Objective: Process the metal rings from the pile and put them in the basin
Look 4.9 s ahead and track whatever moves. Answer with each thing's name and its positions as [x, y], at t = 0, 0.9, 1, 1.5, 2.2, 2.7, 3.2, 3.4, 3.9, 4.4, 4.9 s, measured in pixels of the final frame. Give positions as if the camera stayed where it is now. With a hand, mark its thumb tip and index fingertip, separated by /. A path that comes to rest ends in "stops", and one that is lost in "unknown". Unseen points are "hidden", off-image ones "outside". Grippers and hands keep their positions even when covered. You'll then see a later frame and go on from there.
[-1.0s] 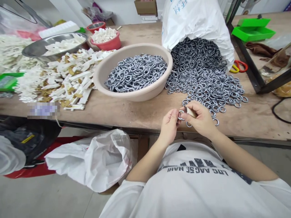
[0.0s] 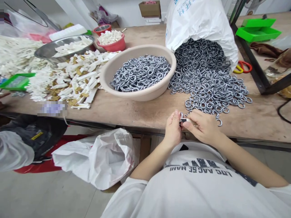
small knife with cream handle: [186, 120] [193, 109] [194, 108] [192, 107] [190, 119] [194, 115] [197, 112] [198, 112] [195, 115] [194, 112] [193, 109]
bunch of metal rings: [181, 119] [186, 128] [174, 121] [181, 119] [183, 120] [189, 130] [171, 123] [185, 124] [185, 122] [187, 127] [172, 122]
left hand: [179, 110]/[180, 120] [181, 116]/[182, 128] [173, 113]/[175, 123] [178, 111]/[181, 115] [183, 111]/[183, 122] [186, 118]/[184, 129] [173, 111]/[175, 117] [186, 112]/[190, 122] [186, 114]/[185, 123] [186, 117]/[185, 126] [174, 112]/[176, 113]
right hand: [185, 123]/[191, 126] [191, 108]/[196, 116] [188, 110]/[193, 114] [182, 109]/[186, 112] [187, 123]/[196, 125] [191, 110]/[197, 118] [189, 117]/[193, 116] [190, 115]/[193, 116] [189, 117]/[192, 119] [191, 115]/[195, 122] [188, 111]/[190, 114]

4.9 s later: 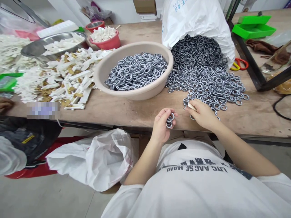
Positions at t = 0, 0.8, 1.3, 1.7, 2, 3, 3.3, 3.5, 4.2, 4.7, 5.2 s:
small knife with cream handle: [191, 107] [185, 118] [192, 108] [194, 105] [189, 109] [179, 103] [177, 102] [181, 101] [182, 115] [187, 97] [185, 96]
bunch of metal rings: [170, 121] [179, 121] [172, 120] [172, 121] [181, 119] [181, 130] [164, 120] [169, 121] [174, 120] [179, 126] [169, 119]
left hand: [172, 111]/[174, 111] [180, 110]/[179, 120] [174, 111]/[174, 119] [172, 111]/[177, 111] [182, 112]/[183, 118] [181, 118]/[180, 129] [166, 111]/[168, 110] [169, 109]/[172, 111] [175, 110]/[177, 117] [180, 117]/[181, 124] [170, 110]/[172, 112]
right hand: [186, 109]/[188, 112] [183, 121]/[188, 124] [186, 111]/[191, 112] [185, 107]/[187, 111] [181, 109]/[184, 115] [184, 107]/[190, 113] [179, 103]/[181, 102] [175, 104]/[177, 107] [179, 117]/[183, 118] [183, 101]/[187, 103] [179, 100]/[179, 105]

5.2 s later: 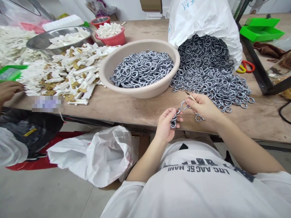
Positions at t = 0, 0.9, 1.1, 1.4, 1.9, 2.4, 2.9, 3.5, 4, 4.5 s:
small knife with cream handle: [191, 97] [190, 107] [189, 117] [188, 119] [194, 105] [196, 104] [192, 110] [194, 108] [180, 86] [189, 103]
bunch of metal rings: [174, 119] [182, 116] [179, 117] [180, 118] [178, 120] [178, 115] [182, 116] [183, 117] [166, 86] hidden
left hand: [175, 110]/[177, 112] [186, 113]/[186, 120] [184, 114]/[183, 120] [185, 116]/[183, 121] [184, 119]/[185, 123] [180, 109]/[181, 109] [186, 111]/[186, 110] [187, 112]/[187, 111] [167, 78]/[166, 78] [148, 59]/[143, 57]
right hand: [185, 100]/[185, 105] [186, 110]/[187, 112] [187, 121]/[194, 121] [187, 122]/[197, 124] [188, 107]/[193, 106] [188, 104]/[190, 108] [185, 114]/[186, 109] [186, 109]/[188, 110] [181, 88]/[178, 83] [186, 107]/[188, 104]

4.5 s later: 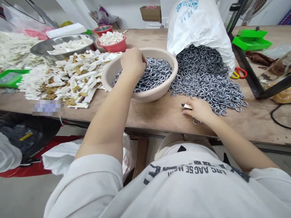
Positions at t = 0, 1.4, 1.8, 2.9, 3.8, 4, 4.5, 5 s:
small knife with cream handle: [187, 107] [192, 114] [191, 116] [190, 112] [193, 113] [194, 111] [195, 112] [189, 121]
bunch of metal rings: hidden [187, 114] [188, 116] [182, 116] [179, 118] [178, 119] [184, 119] [184, 120]
left hand: [149, 66]/[144, 64] [186, 108]/[187, 118] [189, 111]/[189, 121] [182, 110]/[182, 120] [180, 114]/[182, 116] [180, 113]/[182, 112] [183, 112]/[185, 122] [184, 112]/[183, 122]
right hand: [185, 110]/[186, 107] [191, 115]/[192, 119] [191, 116]/[195, 121] [187, 113]/[192, 119] [192, 114]/[196, 114] [191, 113]/[193, 115] [189, 116]/[187, 115] [187, 123]/[195, 128]

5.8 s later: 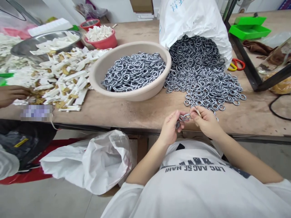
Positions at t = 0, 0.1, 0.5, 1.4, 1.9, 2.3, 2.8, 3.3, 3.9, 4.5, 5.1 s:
small knife with cream handle: [198, 111] [195, 113] [191, 116] [181, 116] [187, 101] [191, 105] [187, 107] [186, 112] [185, 100] [186, 100] [193, 96]
bunch of metal rings: [179, 122] [184, 123] [183, 126] [178, 121] [171, 116] [184, 119] [179, 119] [181, 120] [168, 120] [169, 117] [170, 113]
left hand: [179, 111]/[185, 115] [181, 111]/[188, 120] [185, 113]/[185, 122] [181, 113]/[180, 124] [171, 109]/[174, 108] [185, 112]/[186, 120] [182, 110]/[181, 121] [185, 114]/[183, 127] [169, 110]/[171, 113] [172, 106]/[174, 108] [178, 107]/[179, 108]
right hand: [190, 112]/[191, 117] [189, 113]/[189, 117] [184, 118]/[185, 117] [184, 113]/[192, 121] [186, 104]/[189, 106] [183, 108]/[185, 111] [185, 111]/[184, 112] [186, 112]/[191, 118] [187, 100]/[189, 99] [188, 101]/[190, 99] [187, 100]/[190, 103]

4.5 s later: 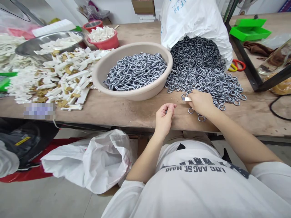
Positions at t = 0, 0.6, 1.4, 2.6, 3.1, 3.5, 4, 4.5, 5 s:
small knife with cream handle: [187, 99] [194, 96] [188, 103] [187, 100] [188, 106] [185, 104] [183, 117] [183, 116] [181, 96]
bunch of metal rings: [170, 116] [171, 112] [183, 117] [173, 119] [181, 118] [180, 121] [178, 123] [178, 122] [173, 122]
left hand: [173, 104]/[176, 107] [179, 105]/[180, 107] [182, 109]/[182, 119] [175, 110]/[178, 107] [179, 108]/[182, 117] [178, 108]/[181, 119] [178, 107]/[180, 118] [176, 107]/[180, 120] [175, 111]/[179, 112]
right hand: [189, 100]/[190, 98] [188, 99]/[191, 102] [186, 109]/[190, 115] [187, 101]/[189, 103] [181, 106]/[182, 111] [183, 109]/[184, 112] [181, 120]/[189, 122] [180, 120]/[186, 126] [182, 98]/[185, 98]

